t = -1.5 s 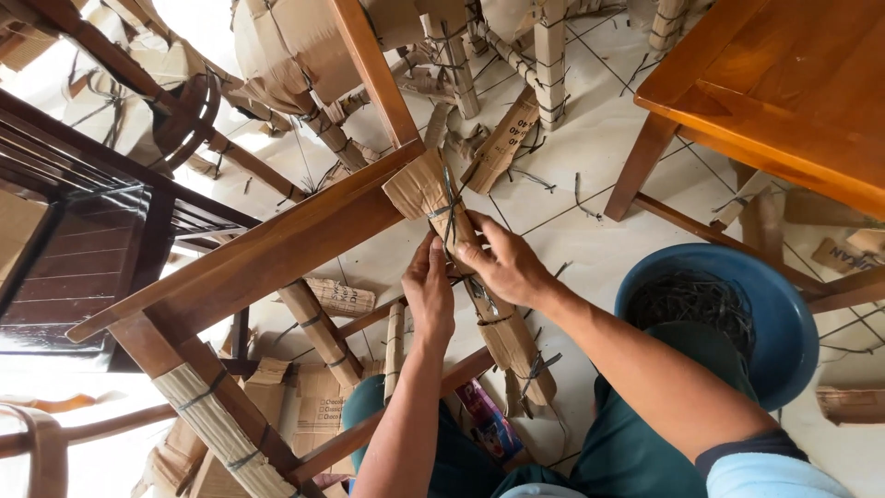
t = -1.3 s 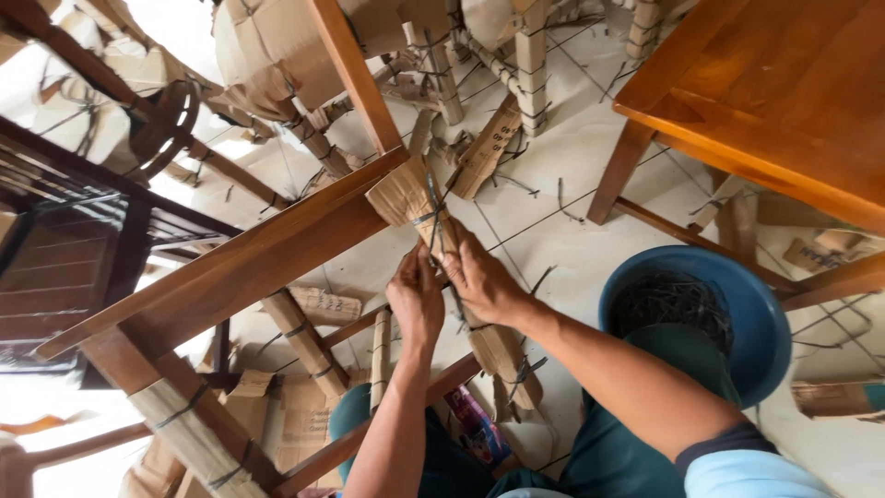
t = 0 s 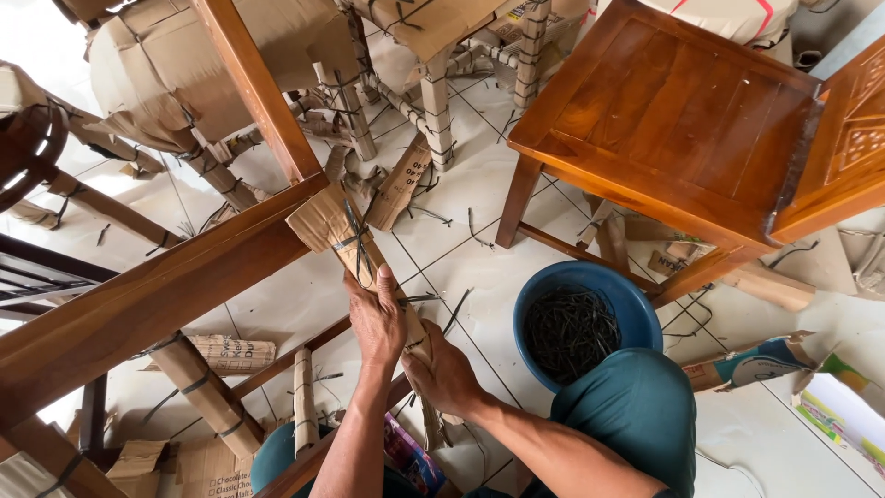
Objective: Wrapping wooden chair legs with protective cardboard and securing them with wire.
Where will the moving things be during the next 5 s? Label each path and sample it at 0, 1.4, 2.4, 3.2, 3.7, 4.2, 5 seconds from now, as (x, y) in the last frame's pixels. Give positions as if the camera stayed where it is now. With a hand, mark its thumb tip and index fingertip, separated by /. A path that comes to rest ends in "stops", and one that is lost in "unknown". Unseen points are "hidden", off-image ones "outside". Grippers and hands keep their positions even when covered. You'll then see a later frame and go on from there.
varnished wooden chair with cardboard-wrapped legs: (159, 304) (164, 309) (163, 309) (164, 313) (172, 310) (173, 312) (166, 342)
left hand: (386, 268)/(357, 267) (390, 270)/(360, 267) (390, 270)/(359, 265) (389, 269)/(361, 266) (391, 269)/(371, 266) (357, 342)/(307, 319) outside
right hand: (406, 357)/(411, 328) (410, 356)/(419, 322) (411, 356)/(422, 320) (413, 355)/(422, 320) (416, 354)/(426, 319) (413, 355)/(424, 328) (399, 380)/(399, 364)

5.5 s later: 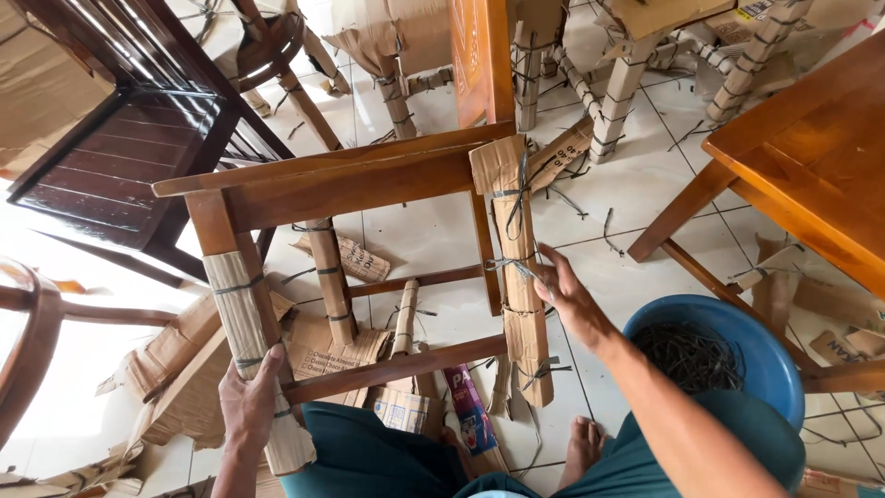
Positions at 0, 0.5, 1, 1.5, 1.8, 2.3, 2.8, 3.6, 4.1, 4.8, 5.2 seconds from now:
varnished wooden chair with cardboard-wrapped legs: (353, 183) (371, 174) (411, 158) (394, 150) (386, 161) (349, 173) (323, 178) (323, 231) (353, 189) stops
cardboard strip with pink and blue print: (476, 426) (476, 426) (476, 426) (476, 426) (476, 426) (476, 426) (476, 426) (457, 395) (524, 377) (491, 379) (484, 390)
left hand: (280, 352)/(266, 355) (313, 352)/(297, 346) (350, 340)/(328, 329) (328, 332)/(326, 322) (323, 345)/(330, 338) (331, 376)/(335, 371) (342, 372)/(345, 374) (344, 369)/(344, 367) (403, 440)/(382, 421) (408, 430)/(424, 416) (385, 447)/(380, 429)
right hand: (534, 286)/(537, 243) (514, 251)/(518, 246) (551, 222)/(553, 217) (570, 233)/(570, 247) (570, 294)/(585, 281) (651, 289)/(635, 286) (614, 327)/(585, 326) (463, 394)/(465, 392) (512, 392)/(499, 374) (501, 384)/(502, 388) (487, 406)/(482, 394)

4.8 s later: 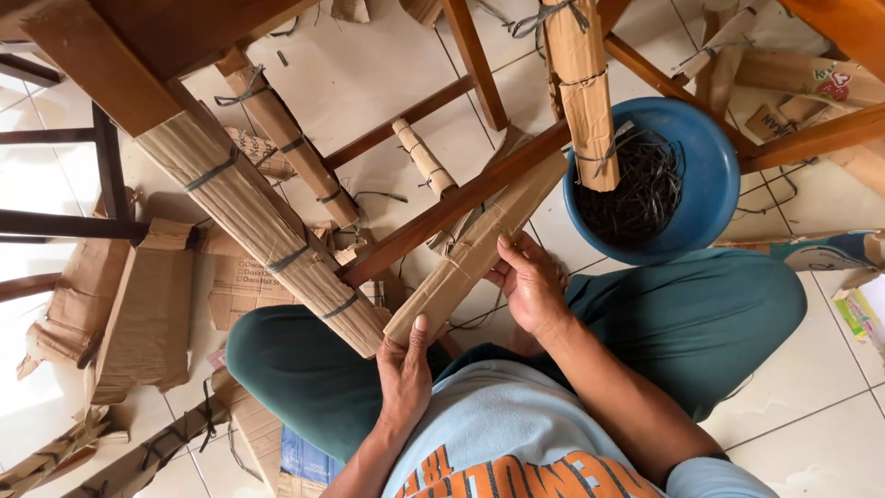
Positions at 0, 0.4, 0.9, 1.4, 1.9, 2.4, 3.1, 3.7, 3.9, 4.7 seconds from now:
cardboard strip with pink and blue print: (477, 252) (473, 260) (444, 205) (427, 211) (442, 206) (454, 202) (457, 206) (454, 197) (453, 193) (446, 207)
left hand: (422, 323)/(431, 305) (405, 348)/(391, 333) (451, 262)/(429, 226) (432, 229)/(434, 190) (427, 227)/(429, 191) (449, 236)/(448, 169) (521, 155)/(509, 160) (519, 176)/(502, 170) stops
right hand: (503, 242)/(504, 246) (503, 265)/(490, 257) (476, 201)/(475, 207) (487, 210)/(485, 217) (489, 187)/(491, 190) (517, 130)/(513, 136) (533, 131)/(513, 126) (587, 208)/(579, 219) (613, 209)/(608, 207) (824, 163)/(814, 167)

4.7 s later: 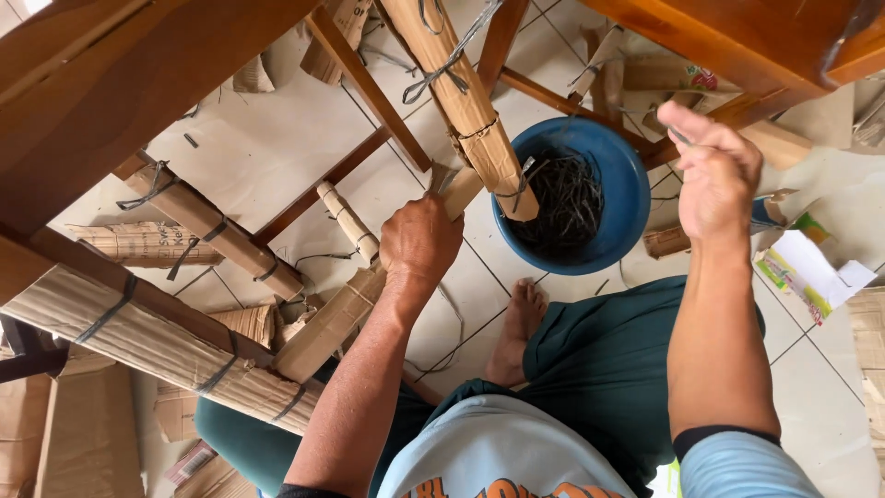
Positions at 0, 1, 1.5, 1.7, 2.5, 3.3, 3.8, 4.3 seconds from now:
dark grey tying wire: (680, 137) (448, 186) (455, 190) (449, 189) (453, 195) (412, 171) (428, 164) (450, 190)
left hand: (448, 217)/(430, 219) (453, 178)/(447, 214) (457, 176)/(446, 203) (451, 192)/(446, 209) (447, 196)/(456, 203) (433, 188)/(449, 194) (440, 187)/(449, 194) (433, 186)/(437, 186)
right hand: (697, 160)/(689, 166) (450, 193)/(446, 188) (469, 201)/(467, 209) (457, 200)/(458, 204) (446, 228)/(441, 221) (438, 160)/(427, 155) (421, 158)/(410, 149) (464, 179)/(456, 187)

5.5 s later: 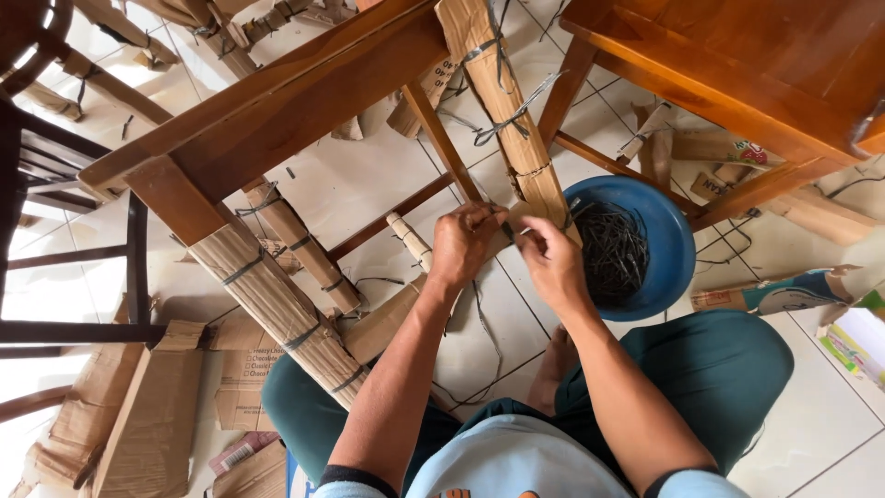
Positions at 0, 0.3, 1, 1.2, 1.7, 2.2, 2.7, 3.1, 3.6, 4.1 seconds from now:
dark grey tying wire: (509, 230) (514, 225) (533, 226) (538, 233) (536, 237) (530, 234) (523, 233) (520, 234) (523, 233) (516, 238)
left hand: (504, 217)/(504, 226) (521, 230)/(525, 224) (510, 244)/(506, 225) (515, 240)/(511, 227) (526, 232)/(521, 231) (522, 243)/(522, 241) (517, 233)/(520, 230) (515, 230)/(511, 215) (514, 238)/(515, 234) (499, 219)/(495, 224)
right hand: (522, 242)/(518, 223) (515, 229)/(507, 235) (534, 220)/(521, 228) (547, 224)/(530, 230) (531, 237)/(535, 248) (536, 221)/(540, 233) (524, 231)/(521, 232) (525, 239)/(518, 238) (529, 238)/(526, 236) (531, 254)/(524, 260)

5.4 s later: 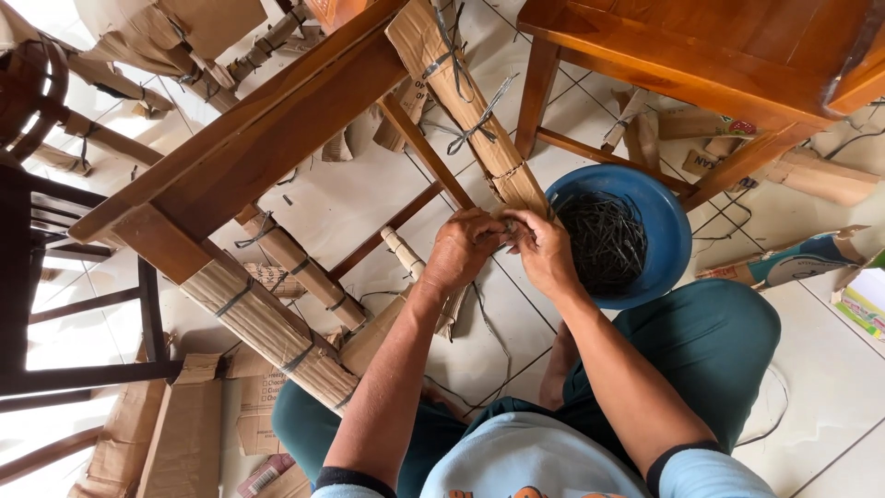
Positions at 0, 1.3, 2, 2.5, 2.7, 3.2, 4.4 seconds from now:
dark grey tying wire: (507, 230) (495, 227) (488, 227) (491, 235) (490, 235) (491, 224) (483, 233)
left hand: (502, 240)/(506, 235) (483, 239)/(478, 191) (481, 235)/(479, 201) (486, 238)/(487, 231) (484, 238)/(485, 228) (479, 232)/(481, 238) (406, 324)/(383, 283)
right hand: (511, 223)/(502, 213) (493, 227)/(500, 226) (493, 227)/(489, 237) (495, 228)/(490, 233) (493, 229)/(491, 235) (489, 233)/(492, 235) (473, 278)/(469, 271)

